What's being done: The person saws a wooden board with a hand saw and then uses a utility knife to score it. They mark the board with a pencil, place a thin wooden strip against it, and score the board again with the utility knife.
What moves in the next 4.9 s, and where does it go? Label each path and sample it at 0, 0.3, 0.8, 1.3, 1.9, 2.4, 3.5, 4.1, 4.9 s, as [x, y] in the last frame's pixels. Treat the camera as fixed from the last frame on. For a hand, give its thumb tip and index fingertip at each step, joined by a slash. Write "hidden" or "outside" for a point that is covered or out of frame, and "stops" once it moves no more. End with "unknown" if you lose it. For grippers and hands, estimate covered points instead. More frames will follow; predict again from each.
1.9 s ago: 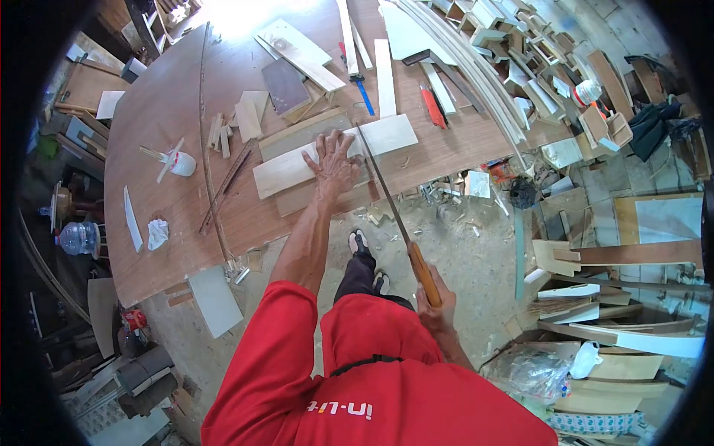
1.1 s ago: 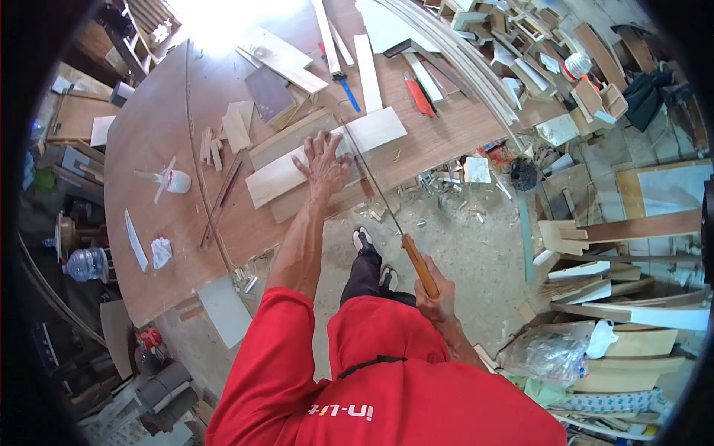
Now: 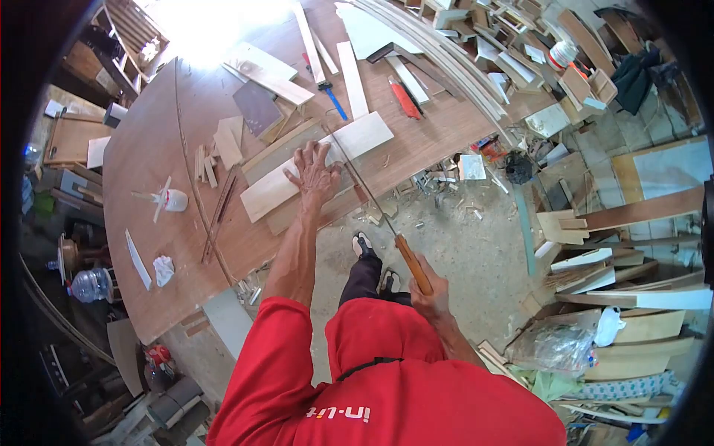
hand saw with wooden handle: [390, 226] [392, 227] [388, 225] [390, 226] [383, 212] [395, 233] [394, 233] [388, 216] [390, 224]
right hand: [413, 280]/[418, 252] [416, 280]/[419, 254] [413, 278]/[416, 250] [418, 277]/[419, 249] [407, 263]/[408, 238] [419, 285]/[420, 258] [418, 279]/[421, 252] [413, 268]/[414, 245] [417, 275]/[419, 248]

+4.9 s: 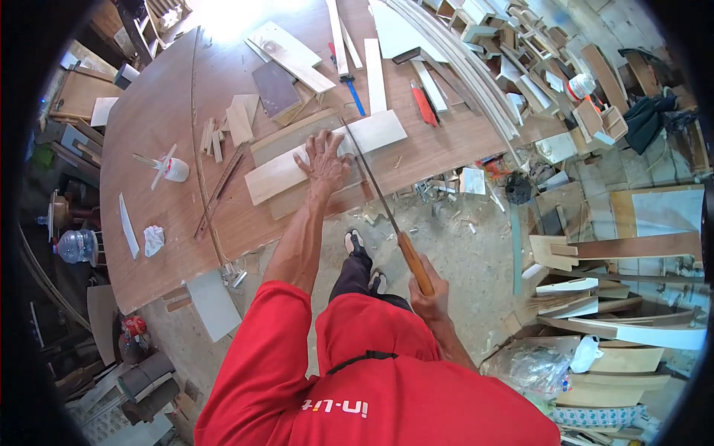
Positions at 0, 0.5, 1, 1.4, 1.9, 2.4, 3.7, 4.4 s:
hand saw with wooden handle: [395, 224] [397, 227] [401, 234] [396, 226] [400, 230] [422, 206] [391, 93] [386, 93]
long pale wooden board: [307, 163] [306, 163] [306, 163] [306, 164] [298, 166] [295, 166] [289, 179] [289, 179]
short pale wooden offcut: hidden hidden hidden hidden [379, 128] [379, 128] [346, 100] [336, 98]
right hand: [414, 278]/[421, 252] [418, 281]/[425, 254] [418, 285]/[423, 260] [417, 282]/[420, 258] [420, 284]/[424, 260] [441, 271]/[449, 249] [404, 143]/[406, 115] [385, 150]/[394, 120]

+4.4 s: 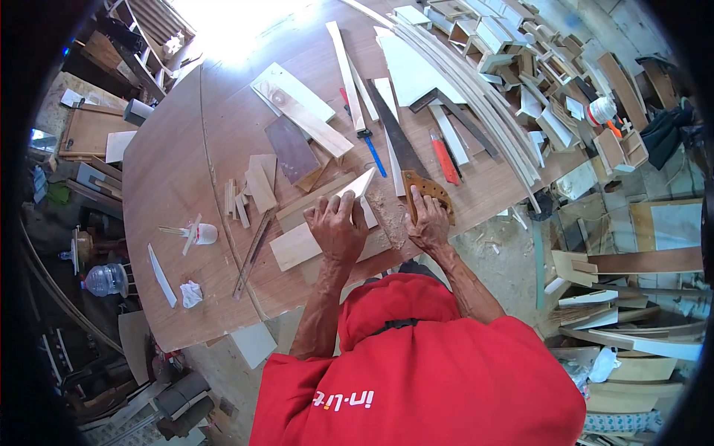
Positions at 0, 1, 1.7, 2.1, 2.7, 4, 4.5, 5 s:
short pale wooden offcut: [357, 186] [376, 237] [375, 241] [378, 244] [378, 244] [366, 237] [365, 240] [387, 254]
red utility knife: [444, 159] [440, 151] [419, 234] [397, 247] [393, 248] [392, 245] [411, 245] [410, 230]
left hand: [355, 199]/[353, 192] [369, 240]/[365, 235] [366, 243]/[363, 236] [366, 243]/[362, 240] [370, 244]/[366, 242] [362, 232]/[353, 225] [358, 229]/[351, 225] [386, 272]/[383, 238]
right hand: [409, 215]/[416, 185] [442, 165]/[449, 157] [426, 244]/[417, 242] [398, 256]/[402, 253] [392, 264]/[400, 257] [393, 269]/[394, 256] [401, 251]/[398, 258] [395, 241]/[398, 248]

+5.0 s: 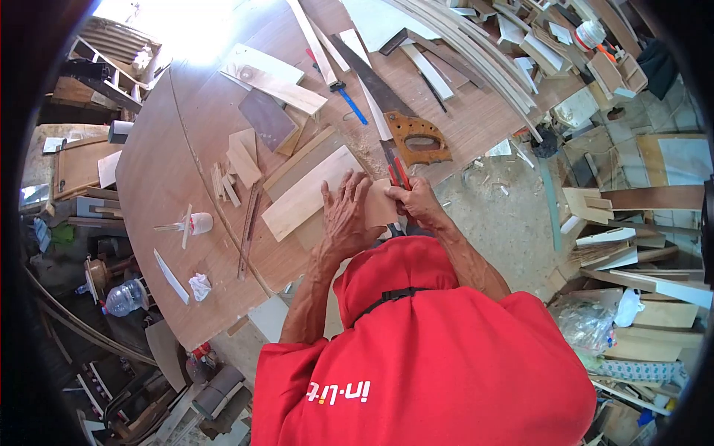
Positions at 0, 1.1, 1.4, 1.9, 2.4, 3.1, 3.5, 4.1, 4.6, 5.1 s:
short pale wooden offcut: [377, 202] [368, 200] [368, 200] [355, 196] [343, 171] [350, 167] [337, 174] [338, 174] [344, 170] [345, 168]
red utility knife: [398, 173] [387, 198] [388, 200] [389, 179] [402, 152] [450, 109] [465, 125] stops
short wooden strip: hidden hidden hidden hidden hidden hidden hidden [270, 179] [331, 172] [331, 175]
left hand: [380, 223]/[370, 186] [356, 198]/[353, 191] [356, 199]/[352, 191] [350, 184]/[342, 174] [347, 198]/[323, 158] [360, 193]/[338, 150] [255, 184]/[237, 185] [276, 185]/[270, 186] [328, 183]/[308, 168] [343, 203]/[319, 153]
right hand: [385, 188]/[390, 195] [389, 215]/[393, 204] [392, 217]/[396, 208] [379, 188]/[378, 184] [395, 161]/[400, 158] [461, 109]/[467, 101] [379, 164]/[376, 154] [369, 179]/[365, 167] [368, 185]/[367, 167] [362, 186]/[361, 165]

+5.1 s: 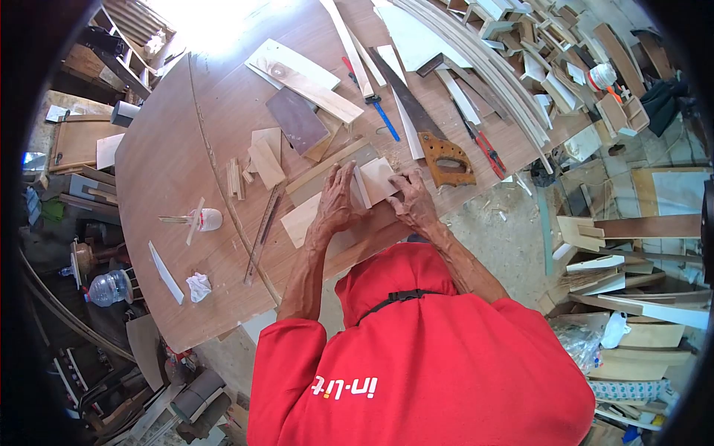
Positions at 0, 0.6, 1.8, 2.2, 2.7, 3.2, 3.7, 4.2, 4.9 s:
short wooden strip: [361, 186] [361, 185] [354, 172] [372, 177] [368, 181] [369, 182] [370, 183] [243, 179] [246, 182]
left hand: [371, 215]/[352, 163] [372, 207]/[346, 162] [363, 193]/[342, 147] [384, 200]/[357, 155] [378, 204]/[354, 160] [382, 205]/[350, 160] [381, 205]/[354, 160] [258, 195]/[236, 174] [350, 156]/[345, 131]
right hand: [391, 200]/[393, 179] [391, 198]/[392, 179] [440, 168]/[443, 147] [439, 167]/[445, 146] [393, 187]/[387, 175] [392, 188]/[388, 176] [391, 188]/[388, 177] [393, 189]/[389, 176] [439, 141]/[438, 136]

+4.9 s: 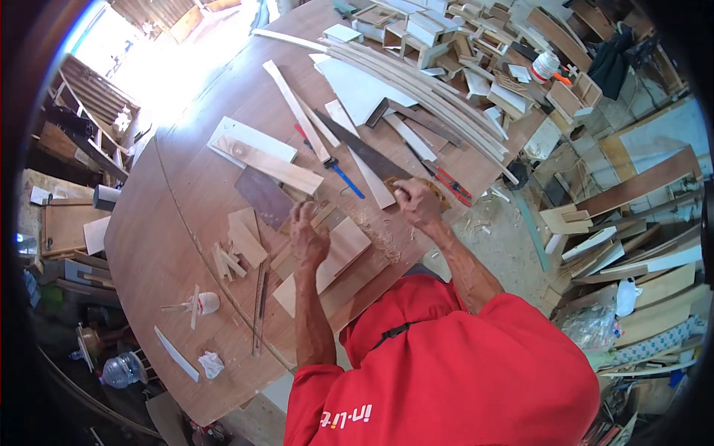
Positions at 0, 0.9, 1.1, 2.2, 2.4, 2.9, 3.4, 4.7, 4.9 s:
long thin wooden strip: hidden [423, 98] [418, 109] [316, 168] [306, 161] [286, 181] [292, 178] [293, 189] [294, 188]
left hand: [321, 225]/[310, 203] [408, 172]/[401, 158] [414, 171]/[406, 159] [353, 199]/[354, 191] [348, 208]/[350, 197] [321, 211]/[311, 207] [321, 204]/[309, 203] [347, 264]/[323, 231] [351, 265]/[314, 230]
right hand: [399, 190]/[398, 185] [503, 168]/[504, 166] [493, 176]/[492, 178] [402, 246]/[393, 237] [390, 258]/[385, 251] [360, 260]/[361, 251] [354, 257]/[357, 255] stops

